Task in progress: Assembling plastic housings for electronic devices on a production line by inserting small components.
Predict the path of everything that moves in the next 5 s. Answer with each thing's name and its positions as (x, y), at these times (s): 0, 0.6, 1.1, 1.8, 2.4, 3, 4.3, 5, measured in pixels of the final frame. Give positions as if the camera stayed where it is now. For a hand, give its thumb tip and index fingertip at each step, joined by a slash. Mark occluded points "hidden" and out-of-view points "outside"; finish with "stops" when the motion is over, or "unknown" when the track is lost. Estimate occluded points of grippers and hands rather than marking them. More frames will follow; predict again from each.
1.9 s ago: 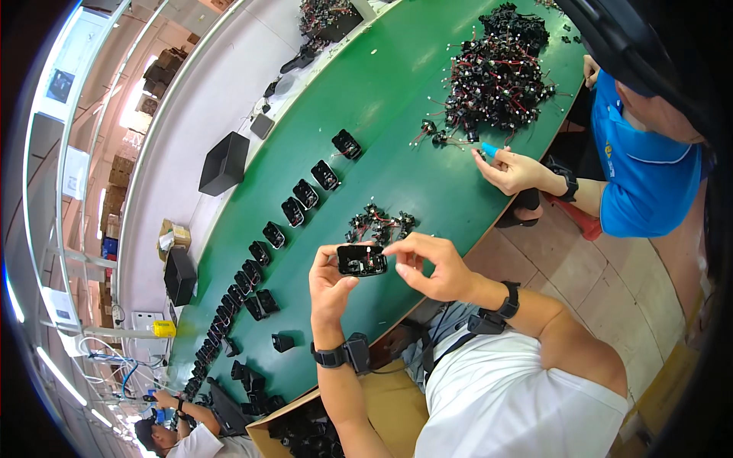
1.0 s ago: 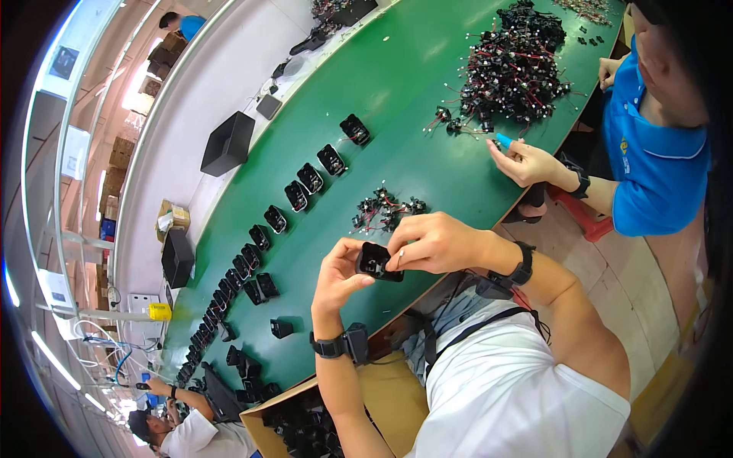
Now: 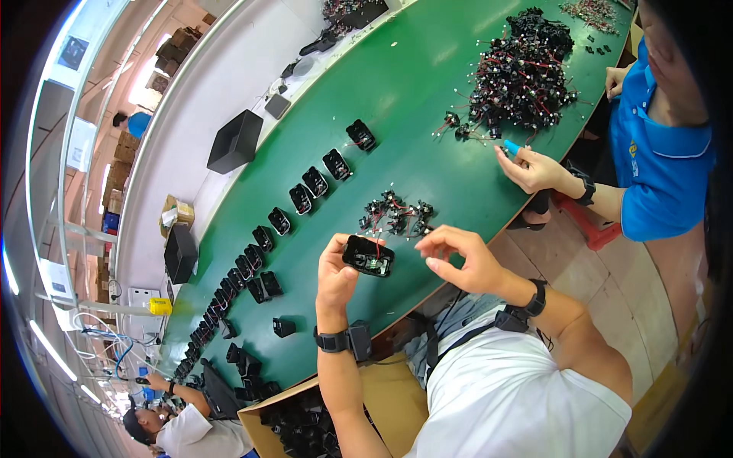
black plastic housing with wired component: (368, 256) (363, 260) (372, 248) (364, 284) (361, 136) (375, 121) (370, 118) (370, 118)
left hand: (353, 272)/(358, 242) (357, 270)/(353, 246) (365, 261)/(357, 236) (362, 295)/(348, 271) (326, 306)/(310, 281) (299, 415)/(294, 410) (355, 414)/(328, 400) (342, 403)/(345, 397)
right hand: (430, 263)/(421, 247) (406, 293)/(384, 268) (407, 273)/(397, 248) (385, 302)/(375, 284) (381, 156)/(377, 139) (385, 137)/(383, 112) (420, 356)/(371, 412) (363, 413)/(346, 374)

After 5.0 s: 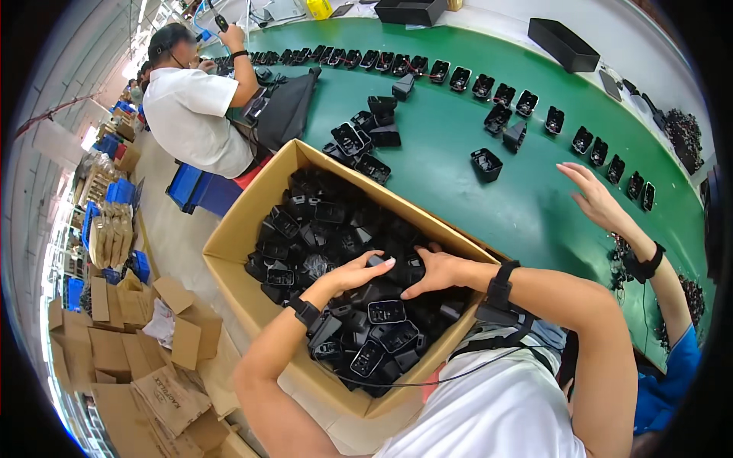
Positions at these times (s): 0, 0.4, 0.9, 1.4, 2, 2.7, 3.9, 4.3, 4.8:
bunch of black plastic housings: (399, 268) (396, 271) (394, 258) (473, 178) (578, 212) stops
bunch of black plastic housings: hidden hidden hidden hidden hidden hidden (344, 221) (342, 218) (339, 200)
left hand: (390, 263)/(381, 257) (389, 257)/(388, 252) (386, 256)/(386, 239) (473, 183)/(455, 137) (569, 222)/(570, 168) (330, 207)/(321, 210) (306, 204)/(289, 203) (313, 199)/(298, 201) (315, 198)/(308, 207)
right hand: (404, 298)/(419, 249) (406, 296)/(417, 239) (405, 287)/(401, 225) (481, 222)/(496, 132) (570, 244)/(603, 196) (388, 262)/(399, 224) (367, 196)/(364, 207) (365, 187)/(346, 207) (339, 179)/(326, 195)

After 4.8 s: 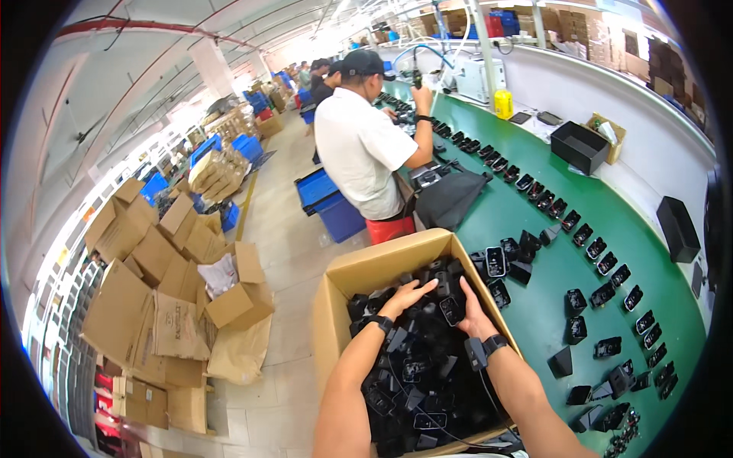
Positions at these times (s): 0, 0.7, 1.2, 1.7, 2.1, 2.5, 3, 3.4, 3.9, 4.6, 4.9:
bunch of black plastic housings: (444, 293) (440, 295) (500, 277) (569, 326) (583, 337) stops
left hand: (429, 282)/(414, 283) (443, 298)/(438, 300) (504, 302)/(487, 272) (547, 356)/(558, 315) (557, 366)/(578, 326) (551, 363)/(567, 338) (413, 457)/(419, 441) (421, 445)/(434, 428) (432, 449)/(448, 435) outside/(516, 450) outside
right hand: (456, 279)/(438, 285) (453, 284)/(447, 288) (526, 271)/(515, 269) (580, 342)/(592, 320) (589, 361)/(610, 336) (588, 390)/(605, 378) (475, 403)/(475, 400) (481, 398)/(481, 398) (487, 389)/(488, 391) (543, 385)/(539, 386) (562, 420)/(557, 420)

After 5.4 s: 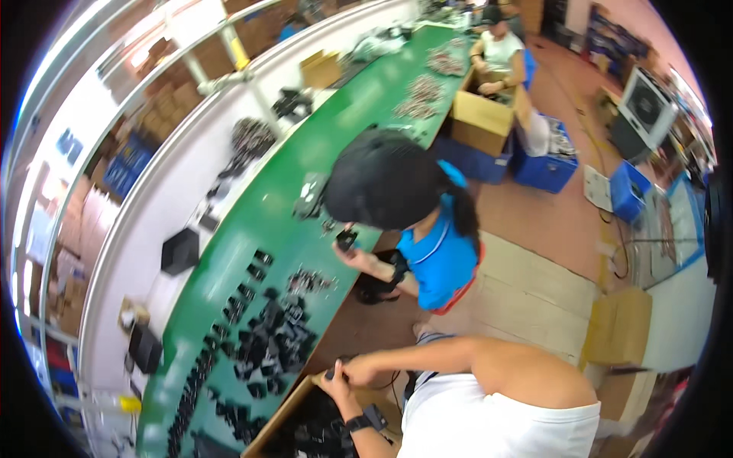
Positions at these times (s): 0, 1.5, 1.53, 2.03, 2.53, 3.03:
empty black plastic housing: (336, 373) (400, 383) (398, 382) (415, 385) (395, 420) (295, 380)
left hand: (337, 362)/(337, 368) (386, 346)/(386, 347) (388, 347)/(389, 347) (412, 383)/(413, 383) (412, 430)/(412, 432) (356, 432)/(350, 430)
right hand: (352, 385)/(344, 377) (408, 393)/(396, 383) (406, 393)/(394, 383) (423, 399)/(411, 387) (405, 432)/(390, 424) (309, 390)/(301, 371)

